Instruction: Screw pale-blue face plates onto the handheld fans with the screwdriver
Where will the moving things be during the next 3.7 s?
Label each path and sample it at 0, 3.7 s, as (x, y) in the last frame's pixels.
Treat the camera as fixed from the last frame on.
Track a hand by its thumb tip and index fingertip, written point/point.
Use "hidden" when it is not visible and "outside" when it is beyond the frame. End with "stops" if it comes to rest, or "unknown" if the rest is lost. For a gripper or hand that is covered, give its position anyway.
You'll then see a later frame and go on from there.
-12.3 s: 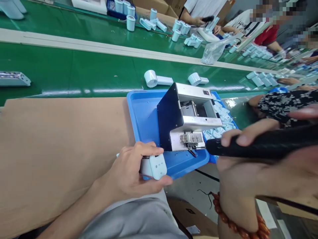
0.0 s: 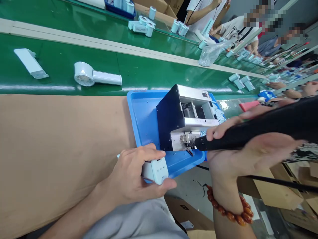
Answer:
black electric screwdriver: (263, 127) (243, 187)
right hand: (302, 133)/(261, 102) (200, 68)/(199, 73)

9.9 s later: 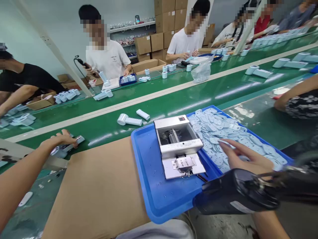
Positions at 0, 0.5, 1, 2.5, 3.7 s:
pair of pale-blue fan bodies: (74, 143) (82, 145) (97, 147) (129, 202) (125, 197)
pale-blue face plate: hidden hidden (152, 205) (130, 189) (126, 185)
pale-blue face plate: hidden hidden (167, 214) (152, 178) (126, 204)

